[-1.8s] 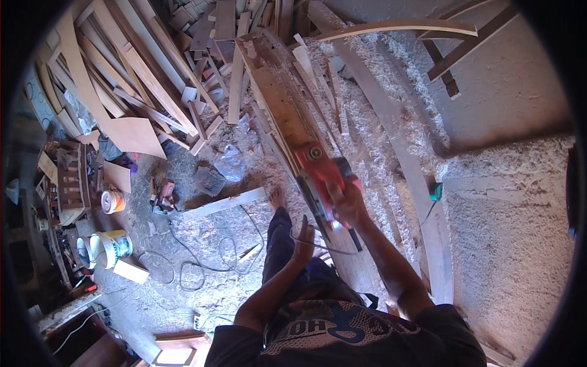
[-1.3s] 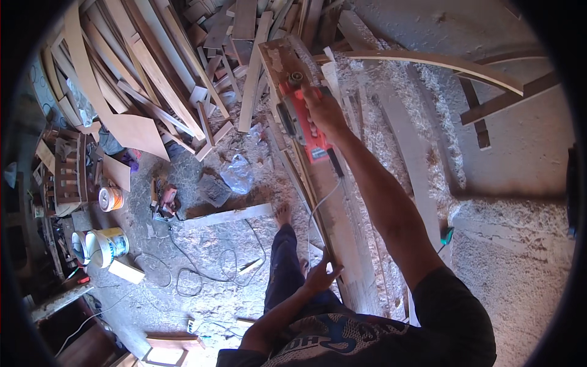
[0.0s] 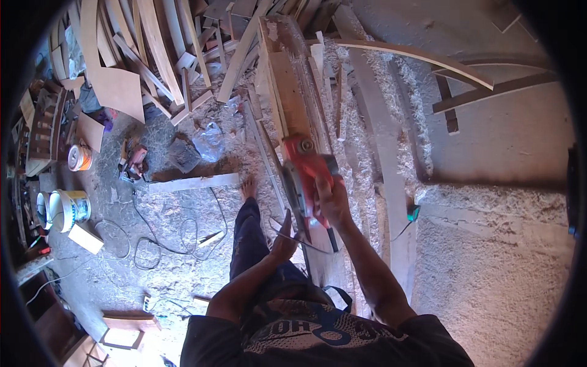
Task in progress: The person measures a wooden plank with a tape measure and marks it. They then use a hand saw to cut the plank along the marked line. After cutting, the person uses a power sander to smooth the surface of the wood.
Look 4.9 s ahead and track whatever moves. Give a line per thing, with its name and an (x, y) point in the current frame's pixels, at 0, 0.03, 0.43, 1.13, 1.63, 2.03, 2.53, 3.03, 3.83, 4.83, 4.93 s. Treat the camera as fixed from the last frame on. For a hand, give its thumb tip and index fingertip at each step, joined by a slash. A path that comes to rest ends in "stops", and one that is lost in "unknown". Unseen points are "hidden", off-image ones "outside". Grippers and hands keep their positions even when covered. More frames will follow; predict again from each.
red electric hand planer: (310, 178) (307, 169) (282, 78) (332, 234) (326, 215) (307, 151) (288, 84) (303, 63) (351, 291) (346, 278) (347, 277)
long wooden plank: (297, 133) (297, 133) (297, 133) (297, 133) (297, 133) (297, 133) (297, 133) (297, 133) (305, 153) (317, 108) (316, 108)
left hand: (301, 234)/(287, 212) (305, 235)/(289, 211) (317, 235)/(292, 207) (291, 230)/(278, 210) (291, 233)/(280, 216) (314, 232)/(294, 206) (315, 236)/(292, 206) (303, 235)/(291, 214) (319, 217)/(293, 190) (319, 129)/(347, 121) (321, 130)/(347, 124)
right hand: (319, 181)/(316, 188) (317, 167)/(312, 177) (287, 56)/(288, 76) (337, 236)/(331, 236) (326, 226)/(329, 215) (313, 142)/(309, 150) (290, 62)/(286, 87) (307, 64)/(301, 72) (358, 293)/(348, 292) (355, 285)/(341, 281) (357, 284)/(343, 283)

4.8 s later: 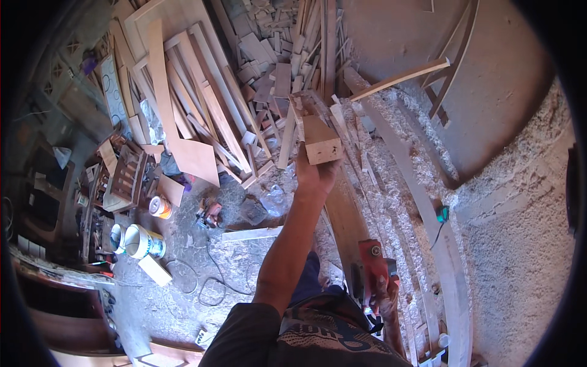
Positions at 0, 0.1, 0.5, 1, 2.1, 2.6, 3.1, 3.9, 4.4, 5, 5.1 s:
red electric hand planer: (375, 273) (376, 272) (381, 269) (354, 236) (326, 155) (328, 173) (338, 210) (331, 171) (347, 239) (327, 158) (324, 150)
long wooden plank: (319, 138) (318, 138) (322, 183) (328, 172) stops
left hand: (304, 138)/(321, 131) (306, 138)/(322, 132) (323, 218)/(325, 218) (322, 235)/(324, 233) (330, 273)/(330, 272) (304, 251)/(302, 255) (306, 261)/(305, 261) (294, 243)/(294, 246) (308, 260)/(307, 260) (296, 237)/(297, 244) (297, 235)/(296, 242)
right hand: (381, 277)/(374, 281) (384, 275)/(375, 282) (391, 270)/(380, 282) (358, 239)/(354, 245) (325, 142)/(326, 150) (322, 157)/(328, 171) (339, 213)/(341, 217) (331, 156)/(334, 172) (347, 244)/(350, 245) (323, 146)/(326, 154) (320, 137)/(322, 145)

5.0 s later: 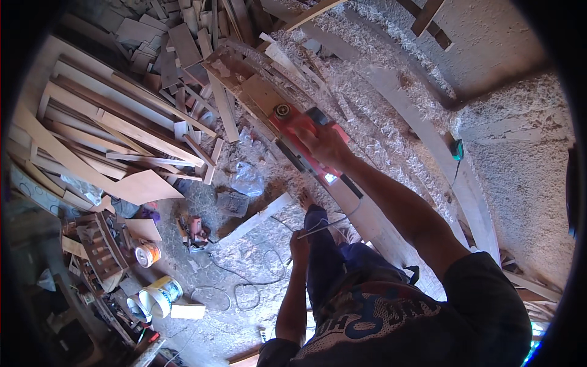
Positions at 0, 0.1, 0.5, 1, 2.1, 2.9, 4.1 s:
red electric hand planer: (307, 140) (298, 131) (257, 76) (399, 224) (412, 248) (419, 250) (357, 203)
long wooden plank: (305, 142) (305, 142) (305, 142) (305, 142) (303, 166) (313, 169) (299, 143)
left hand: (303, 231)/(307, 236) (303, 229)/(306, 234) (300, 223)/(302, 227) (313, 208)/(291, 205) (291, 186)/(314, 168) (353, 196)/(328, 186) (385, 260)/(385, 253)
right hand: (297, 131)/(300, 132) (285, 117)/(288, 121) (240, 65)/(245, 74) (409, 231)/(402, 226) (421, 254)/(414, 258) (433, 249)/(425, 257) (362, 206)/(359, 200)

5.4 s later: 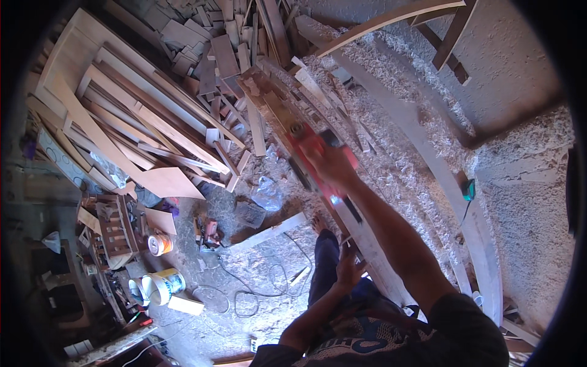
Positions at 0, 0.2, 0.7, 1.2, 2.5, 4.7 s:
red electric hand planer: (319, 161) (298, 127) (335, 185) (301, 130) (338, 182) (381, 265)
left hand: (367, 260)/(356, 238) (369, 262)/(358, 237) (364, 261)/(357, 237) (366, 263)/(358, 238) (371, 255)/(353, 234) (371, 279)/(362, 250)
right hand: (304, 150)/(309, 149) (282, 110)/(288, 122) (327, 182)/(331, 169) (282, 112)/(289, 124) (323, 168)/(328, 170) (382, 276)/(383, 255)

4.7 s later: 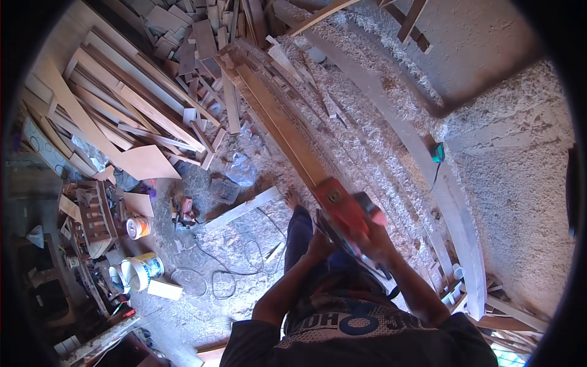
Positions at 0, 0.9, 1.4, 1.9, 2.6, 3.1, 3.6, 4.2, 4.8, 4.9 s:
red electric hand planer: (349, 218) (264, 91) (246, 59) (382, 234) (377, 246) (378, 243) (378, 230) (351, 228) (309, 158) (299, 145)
long wooden plank: (285, 131) (285, 131) (285, 131) (285, 131) (261, 89) (264, 89) (300, 133) (292, 128) stops
left hand: (344, 246)/(333, 215) (343, 208)/(321, 181) (344, 208)/(321, 182) (333, 221)/(307, 197) (307, 129)/(274, 114) (312, 136)/(277, 116) (346, 207)/(318, 181) (333, 203)/(320, 184) (337, 210)/(325, 189) (337, 213)/(322, 187)
right hand: (351, 228)/(351, 210) (247, 77)/(254, 85) (236, 60)/(244, 55) (388, 248)/(383, 244) (382, 255)/(376, 251) (389, 248)/(382, 252) (388, 244)/(382, 241) (357, 238)/(355, 235) (308, 151)/(313, 157) (295, 134)/(303, 146)

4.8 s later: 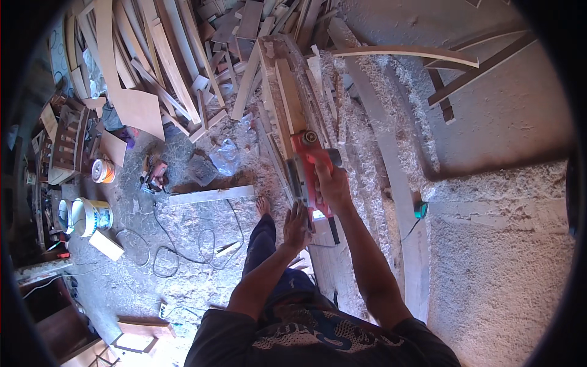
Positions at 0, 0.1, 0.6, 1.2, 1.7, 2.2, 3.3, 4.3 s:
red electric hand planer: (313, 171) (308, 155) (293, 99) (296, 70) (368, 267) (368, 289) (364, 287) (326, 251)
long wooden plank: (297, 133) (296, 135) (306, 148) (302, 150) (294, 137) (296, 153) (291, 152) (286, 137)
left hand: (312, 229)/(308, 205) (311, 232)/(306, 203) (313, 237)/(307, 205) (312, 238)/(306, 206) (320, 205)/(294, 182) (286, 209)/(290, 213) (317, 224)/(295, 203) (298, 227)/(299, 201)
right hand: (316, 164)/(316, 172) (311, 143)/(311, 157) (296, 75)/(294, 92) (312, 61)/(308, 75) (383, 275)/(375, 277) (382, 295)/(370, 296) (378, 288)/(362, 296) (325, 268)/(327, 255)

